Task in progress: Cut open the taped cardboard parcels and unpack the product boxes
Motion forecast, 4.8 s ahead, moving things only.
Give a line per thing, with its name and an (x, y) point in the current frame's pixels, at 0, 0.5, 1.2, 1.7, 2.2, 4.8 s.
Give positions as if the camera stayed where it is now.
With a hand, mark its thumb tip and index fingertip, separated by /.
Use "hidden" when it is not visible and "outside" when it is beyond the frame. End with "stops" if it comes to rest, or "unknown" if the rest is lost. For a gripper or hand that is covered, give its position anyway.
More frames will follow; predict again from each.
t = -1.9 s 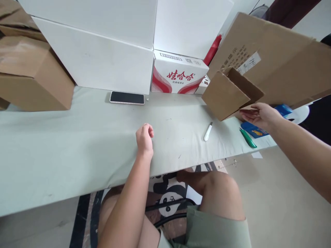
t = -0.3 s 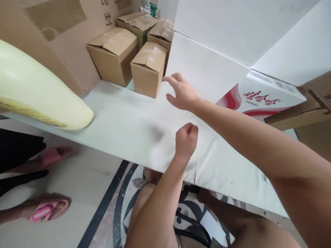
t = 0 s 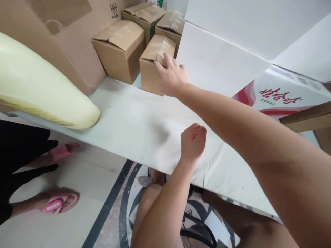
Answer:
brown cardboard parcel: (156, 63) (197, 116) (221, 147) (232, 156) (251, 172) (252, 171)
white utility knife: (290, 174) (290, 174) (296, 172) (267, 157) (329, 182) (326, 184)
left hand: (202, 129)/(199, 138) (190, 122)/(184, 117) (258, 131)/(243, 126) (275, 147)/(247, 132) (278, 159)/(249, 142) (270, 155)/(248, 141)
right hand: (157, 82)/(153, 64) (226, 148)/(229, 133) (314, 186)/(305, 181) (284, 170)/(281, 165) outside (321, 181)/(319, 180)

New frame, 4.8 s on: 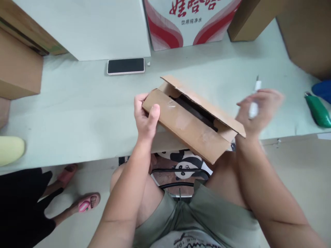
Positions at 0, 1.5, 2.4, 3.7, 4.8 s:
brown cardboard parcel: (192, 121) (196, 111) (209, 111) (181, 111) (193, 101)
white utility knife: (255, 99) (230, 92) stops
white and teal product box: hidden (195, 109) (211, 115) (184, 112) (219, 64)
left hand: (155, 108)/(150, 99) (147, 135)/(158, 120) (154, 134)/(145, 120) (186, 110)/(172, 114) (241, 50)/outside
right hand: (239, 101)/(240, 100) (245, 129)/(215, 111) (260, 128)/(244, 106) (197, 143)/(218, 91) (195, 126)/(225, 84)

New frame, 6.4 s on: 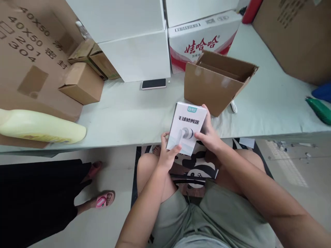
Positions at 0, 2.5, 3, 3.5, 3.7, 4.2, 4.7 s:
brown cardboard parcel: (218, 83) (228, 78) (261, 53) (247, 34) stops
left hand: (181, 145)/(170, 136) (159, 96)/(164, 102) (167, 93)/(172, 99) (166, 89)/(169, 98) (162, 89)/(167, 99) (133, 103)/(132, 113) (127, 105)/(126, 115)
right hand: (192, 133)/(199, 104) (263, 82)/(253, 85) (265, 45)/(265, 51) (244, 35)/(232, 50) (226, 50)/(219, 61) (107, 93)/(102, 90) (82, 97)/(71, 90)

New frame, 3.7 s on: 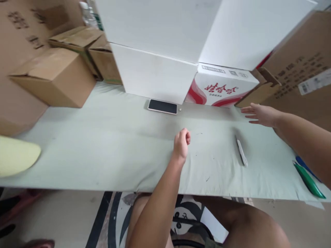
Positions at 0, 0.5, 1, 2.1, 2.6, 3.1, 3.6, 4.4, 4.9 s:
brown cardboard parcel: (54, 77) (54, 77) (64, 82) (222, 161) (207, 158) (225, 171) (227, 168) (225, 167) (222, 170)
white utility knife: (242, 151) hidden hidden hidden (243, 145) (293, 159) (232, 198) (238, 209) (278, 174)
left hand: (186, 126)/(188, 139) (144, 133)/(139, 148) (132, 133)/(127, 146) (198, 133)/(201, 130) (196, 133)/(197, 129) (204, 144)/(204, 145) (204, 145)/(205, 145) (204, 144)/(206, 144) (203, 143)/(205, 142)
right hand: (248, 104)/(240, 111) (108, 110)/(101, 102) (59, 101)/(43, 85) unknown

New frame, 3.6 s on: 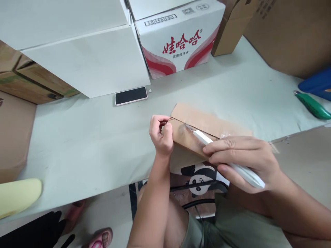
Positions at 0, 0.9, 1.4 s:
white utility knife: (225, 158) (235, 165) (275, 116)
right hand: (216, 165)/(211, 168) (224, 160)/(224, 171) (259, 124)/(256, 119)

